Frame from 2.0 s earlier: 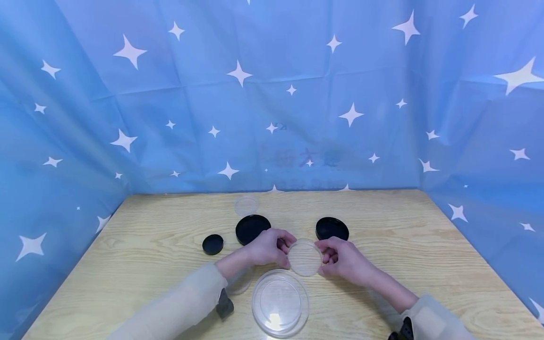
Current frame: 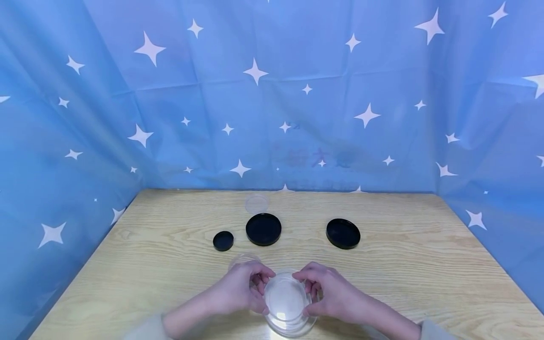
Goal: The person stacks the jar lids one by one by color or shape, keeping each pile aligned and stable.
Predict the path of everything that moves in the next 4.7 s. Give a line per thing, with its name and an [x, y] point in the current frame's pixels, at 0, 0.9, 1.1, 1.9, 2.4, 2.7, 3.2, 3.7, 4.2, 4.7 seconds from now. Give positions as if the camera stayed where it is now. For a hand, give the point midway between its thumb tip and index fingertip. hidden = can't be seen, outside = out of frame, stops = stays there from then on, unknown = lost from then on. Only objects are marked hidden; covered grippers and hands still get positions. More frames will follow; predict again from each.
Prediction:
left hand: [277, 296] [264, 276] [259, 268] [240, 254] [237, 266] [239, 269] [240, 271] [241, 271] [241, 271] [246, 270]
right hand: [303, 296] [301, 264] [296, 256] [270, 253] [264, 263] [262, 265] [261, 266] [261, 265] [260, 265] [267, 264]

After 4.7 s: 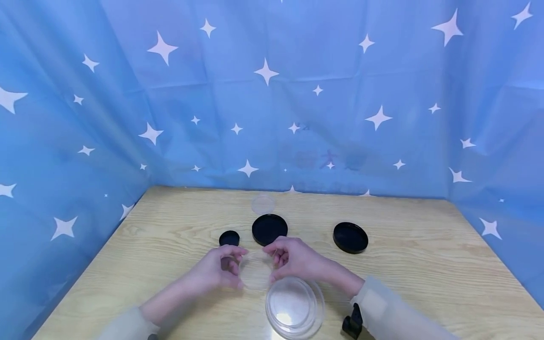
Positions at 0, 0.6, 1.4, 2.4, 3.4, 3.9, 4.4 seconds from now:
clear plastic lid: [256, 270] [277, 279] [288, 296] stops
left hand: [251, 271] [270, 279] [282, 294] [279, 289] [252, 214] [257, 202] [260, 200]
right hand: [273, 266] [293, 276] [304, 292] [305, 282] [295, 216] [287, 203] [283, 200]

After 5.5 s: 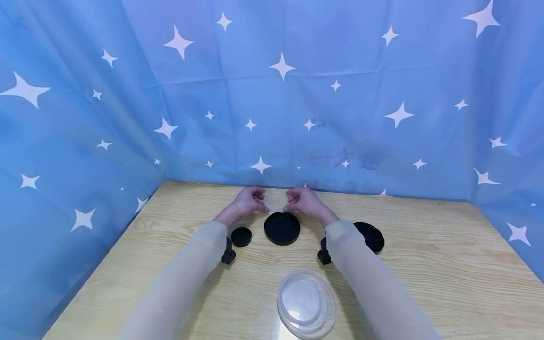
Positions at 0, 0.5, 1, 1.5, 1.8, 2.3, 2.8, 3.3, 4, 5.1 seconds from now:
small translucent lid: [275, 201] [276, 201] [275, 202] [275, 201] [278, 200] [284, 201] [290, 217] [298, 249] [300, 285] [301, 296]
left hand: [274, 201] [275, 202] [275, 202] [276, 200] [278, 199] [281, 201] [287, 217] [292, 250] [295, 287] [297, 298]
right hand: [292, 201] [292, 201] [292, 201] [291, 200] [294, 200] [301, 202] [309, 219] [318, 250] [320, 287] [320, 298]

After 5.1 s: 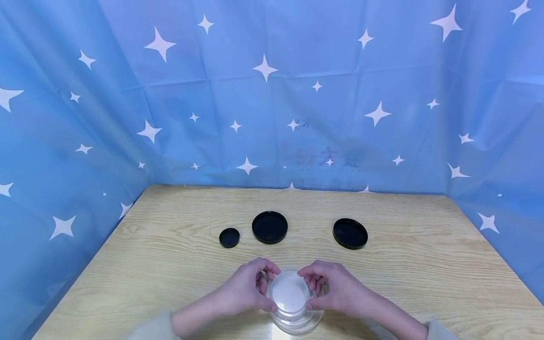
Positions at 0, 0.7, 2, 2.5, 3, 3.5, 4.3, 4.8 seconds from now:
left hand: [285, 294] [285, 289] [267, 219] [263, 219] [268, 223] [272, 228] stops
right hand: [308, 293] [311, 284] [292, 227] [291, 224] [294, 226] stops

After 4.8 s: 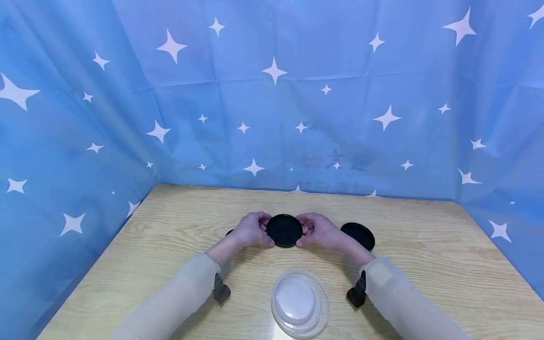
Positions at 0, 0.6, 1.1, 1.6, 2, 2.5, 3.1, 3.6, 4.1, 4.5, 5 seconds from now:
large black lid: [284, 230] [291, 230] [312, 238] [339, 258] [354, 275] [367, 295] [371, 306] stops
left hand: [279, 232] [286, 229] [304, 236] [328, 255] [343, 271] [355, 291] [359, 306] [360, 305] [359, 271] [357, 244] [360, 234]
right hand: [303, 230] [311, 231] [333, 240] [362, 261] [380, 278] [392, 298] [396, 309] [398, 310] [396, 286] [392, 261] [386, 241]

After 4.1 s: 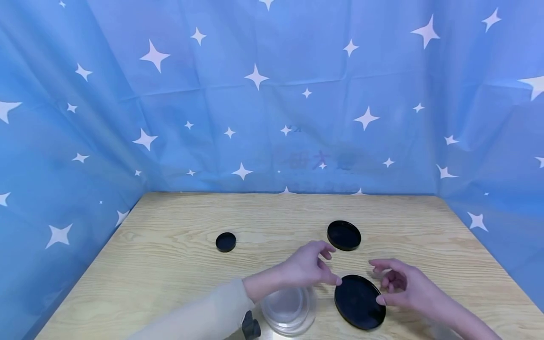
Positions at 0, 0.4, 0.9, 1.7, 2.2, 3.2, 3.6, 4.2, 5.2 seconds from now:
medium black lid: [344, 235] [344, 235] [344, 235] [344, 235] [344, 234] [343, 235] [344, 234] [344, 241] [358, 279]
left hand: [345, 266] [343, 240] [345, 231] [336, 221] [337, 226] [338, 233] [339, 232] [338, 240] [348, 275]
right hand: [381, 278] [377, 255] [371, 236] [366, 234] [363, 236] [360, 237] [361, 236] [362, 244] [378, 282]

